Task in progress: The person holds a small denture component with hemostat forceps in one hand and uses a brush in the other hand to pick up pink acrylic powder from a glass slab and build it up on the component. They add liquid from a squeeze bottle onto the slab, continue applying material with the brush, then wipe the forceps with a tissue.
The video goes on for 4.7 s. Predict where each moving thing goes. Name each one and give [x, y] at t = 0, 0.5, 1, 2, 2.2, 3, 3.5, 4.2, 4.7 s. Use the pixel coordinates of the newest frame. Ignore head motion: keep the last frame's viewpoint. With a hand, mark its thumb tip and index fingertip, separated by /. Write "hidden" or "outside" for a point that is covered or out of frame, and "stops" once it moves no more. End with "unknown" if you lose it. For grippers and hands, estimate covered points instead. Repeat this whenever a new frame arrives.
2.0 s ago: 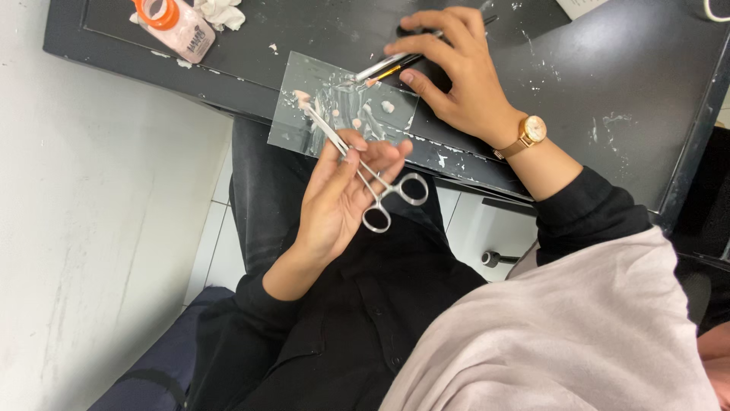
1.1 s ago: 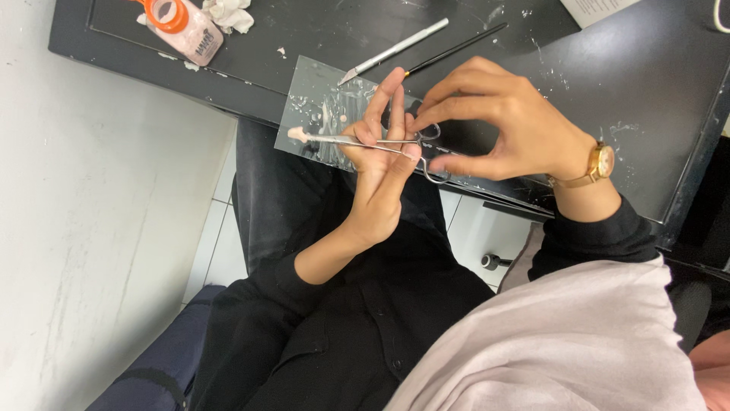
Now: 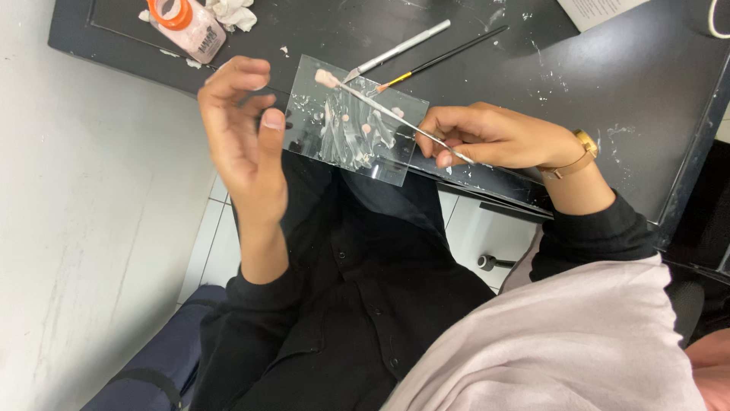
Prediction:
steel hemostat forceps: [399, 119] [399, 112] [393, 121] [393, 135] [393, 135] [405, 115] [402, 120] stops
small pink-coated denture piece: [325, 78] [326, 75] [322, 92] [321, 113] [321, 113] [300, 85] [311, 77] stops
left hand: [277, 108]/[256, 87] [284, 96]/[273, 88] [320, 114]/[304, 89] [324, 124]/[315, 111] [325, 122]/[317, 111] [299, 92]/[290, 90] [296, 90]/[296, 76] [170, 81]/[150, 75] [149, 42]/[141, 16]
right hand: [438, 164]/[429, 156] [440, 156]/[428, 143] [437, 167]/[426, 149] [440, 176]/[429, 160] [440, 175]/[428, 160] [446, 164]/[443, 146] stops

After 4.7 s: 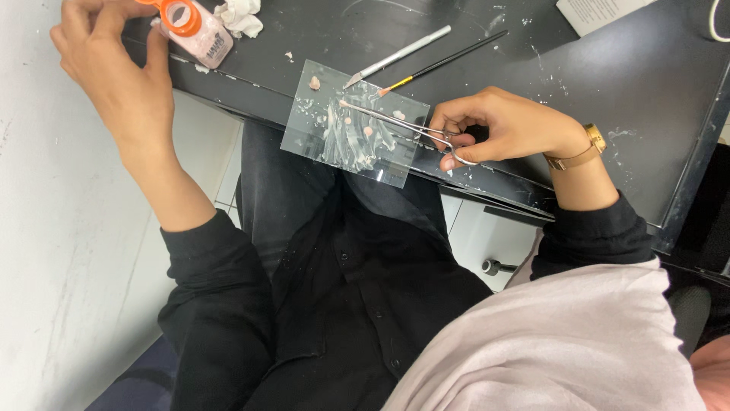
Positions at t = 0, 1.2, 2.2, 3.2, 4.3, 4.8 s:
steel hemostat forceps: [404, 124] [408, 120] [402, 125] [400, 130] [361, 155] [370, 200]
small whitish denture piece: hidden [329, 122] [335, 125] [337, 119] [308, 104] [381, 141]
left hand: [159, 48]/[152, 23] [332, 130]/[312, 115] [336, 130]/[323, 121] [336, 124]/[324, 113] [366, 171]/[384, 177] [362, 200]/[370, 221]
right hand: [446, 168]/[445, 150] [446, 156]/[435, 117] [444, 160]/[429, 119] [451, 157]/[429, 132] [438, 166]/[428, 143] [455, 69]/[453, 62]

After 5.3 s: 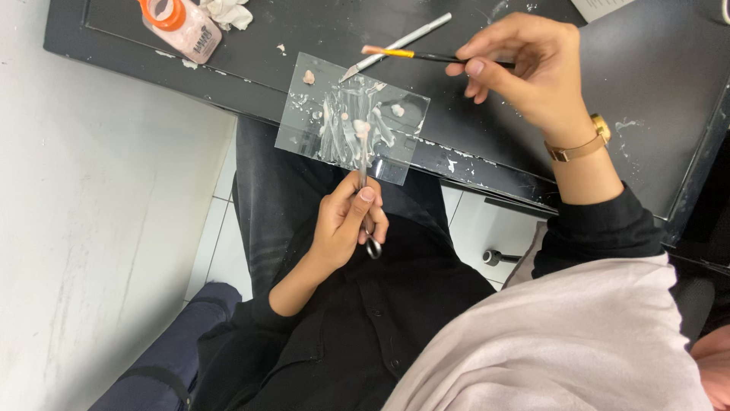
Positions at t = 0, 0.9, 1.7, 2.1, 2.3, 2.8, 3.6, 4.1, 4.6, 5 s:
steel hemostat forceps: [365, 190] [367, 191] [366, 190] [366, 188] [361, 189] [350, 191] [375, 194] [407, 133] [420, 90] [420, 92]
black brush with gold ferrule: [439, 58] [452, 79] [437, 81] [441, 71] [437, 68] [433, 77] [419, 63] stops
left hand: [366, 189]/[375, 205] [369, 190]/[379, 199] [368, 189]/[379, 200] [368, 187]/[379, 198] [362, 187]/[373, 199] [347, 187]/[363, 198] [387, 202]/[394, 198] [376, 149]/[362, 137] [359, 127]/[352, 116] [351, 124]/[348, 113]
right hand: [474, 64]/[475, 55] [486, 46]/[482, 53] [462, 55]/[464, 59] [477, 39]/[471, 47] [463, 51]/[472, 47] [451, 75]/[462, 62] [442, 204]/[414, 185] [445, 189]/[414, 178] [482, 151]/[441, 149] [454, 158]/[436, 147]

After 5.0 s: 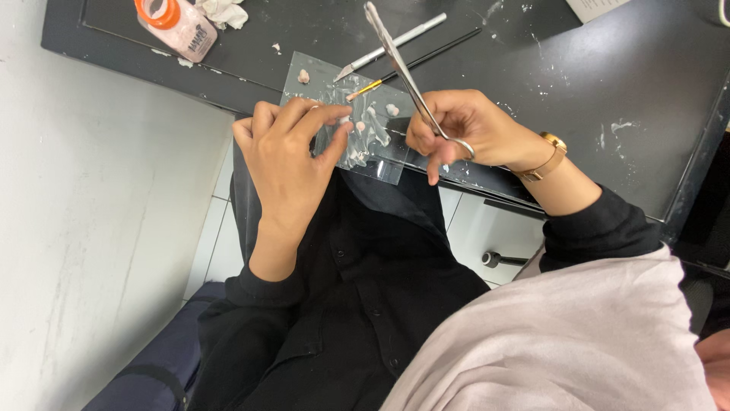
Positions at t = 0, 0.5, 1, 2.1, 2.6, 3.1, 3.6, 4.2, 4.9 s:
steel hemostat forceps: [415, 91] [403, 100] [399, 118] [392, 131] [392, 134] [392, 136] [393, 136] [389, 141] [370, 167]
small whitish denture piece: [344, 119] [342, 118] [331, 121] [323, 123] [326, 129] [332, 132] [332, 131] [330, 138] [310, 166]
left hand: [347, 124]/[344, 113] [346, 121]/[344, 114] [332, 133]/[319, 123] [328, 129]/[308, 123] [327, 132]/[316, 118] [328, 134]/[317, 125] [329, 135]/[314, 126] [326, 141]/[311, 132] [374, 163]/[393, 167]
right hand: [448, 158]/[431, 146] [430, 170]/[422, 141] [440, 166]/[429, 132] [439, 171]/[425, 138] [439, 171]/[425, 134] [440, 177]/[423, 141] [438, 177]/[422, 141] [437, 170]/[422, 140] [418, 193]/[405, 157]

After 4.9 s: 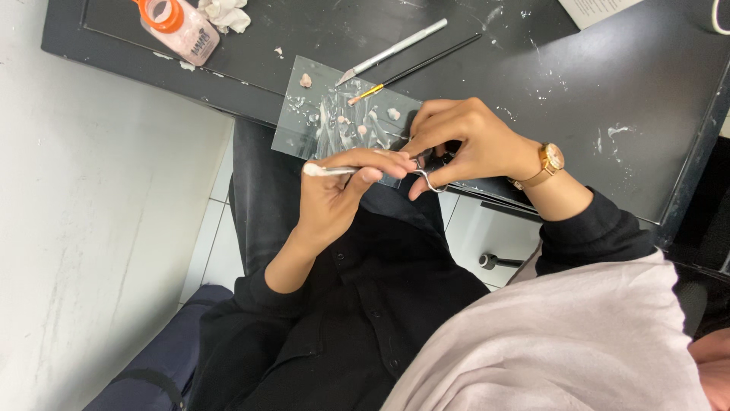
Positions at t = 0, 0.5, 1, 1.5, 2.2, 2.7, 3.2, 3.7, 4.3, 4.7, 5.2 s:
steel hemostat forceps: [371, 170] [336, 210] [367, 223] [367, 222] [369, 220] stops
black brush with gold ferrule: [415, 67] [415, 67] [418, 69] [433, 76] [436, 73] [433, 82] [436, 89] [435, 85] [426, 80] [426, 76] [427, 92]
small whitish denture piece: [311, 169] [266, 192] [355, 179] [361, 168] [367, 166] [366, 165] [365, 166] [360, 165] stops
left hand: [375, 166]/[394, 170] [319, 201]/[346, 229] [355, 197]/[360, 230] [357, 186]/[358, 220] [362, 185]/[364, 218] [362, 183]/[363, 218] [360, 184]/[362, 219] [357, 183]/[356, 218] stops
right hand: [418, 196]/[405, 161] [420, 126]/[425, 98] [443, 71]/[450, 62] [479, 41]/[467, 54] [482, 37]/[460, 67] [473, 42]/[457, 70] [472, 42]/[460, 65] [465, 46]/[454, 68] [461, 50]/[443, 66] [467, 45]/[446, 70] [460, 53]/[446, 77]

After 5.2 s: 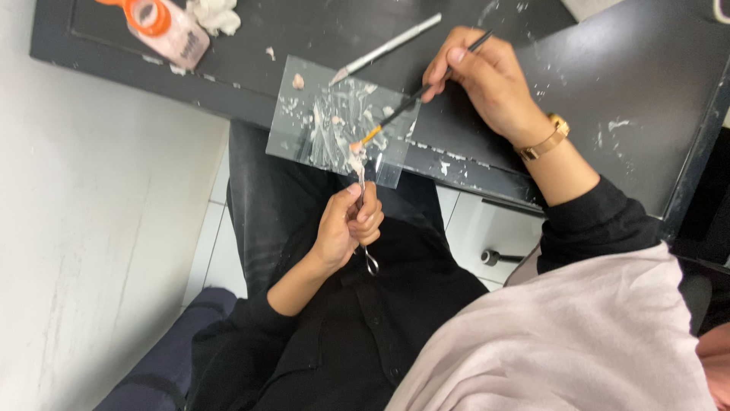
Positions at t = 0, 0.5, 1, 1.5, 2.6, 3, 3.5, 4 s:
black brush with gold ferrule: [423, 89] [431, 91] [437, 85] [432, 97] [440, 85] [439, 85] [439, 86] [454, 59]
left hand: [356, 182]/[355, 216] [354, 182]/[354, 217] [358, 183]/[369, 216] [359, 185]/[375, 211] stops
right hand: [455, 48]/[442, 73] [457, 43]/[447, 79] [474, 33]/[460, 70] [463, 55]/[451, 82] [474, 32]/[460, 69] [476, 32]/[459, 69] [471, 35]/[459, 72] [509, 10]/[487, 36]

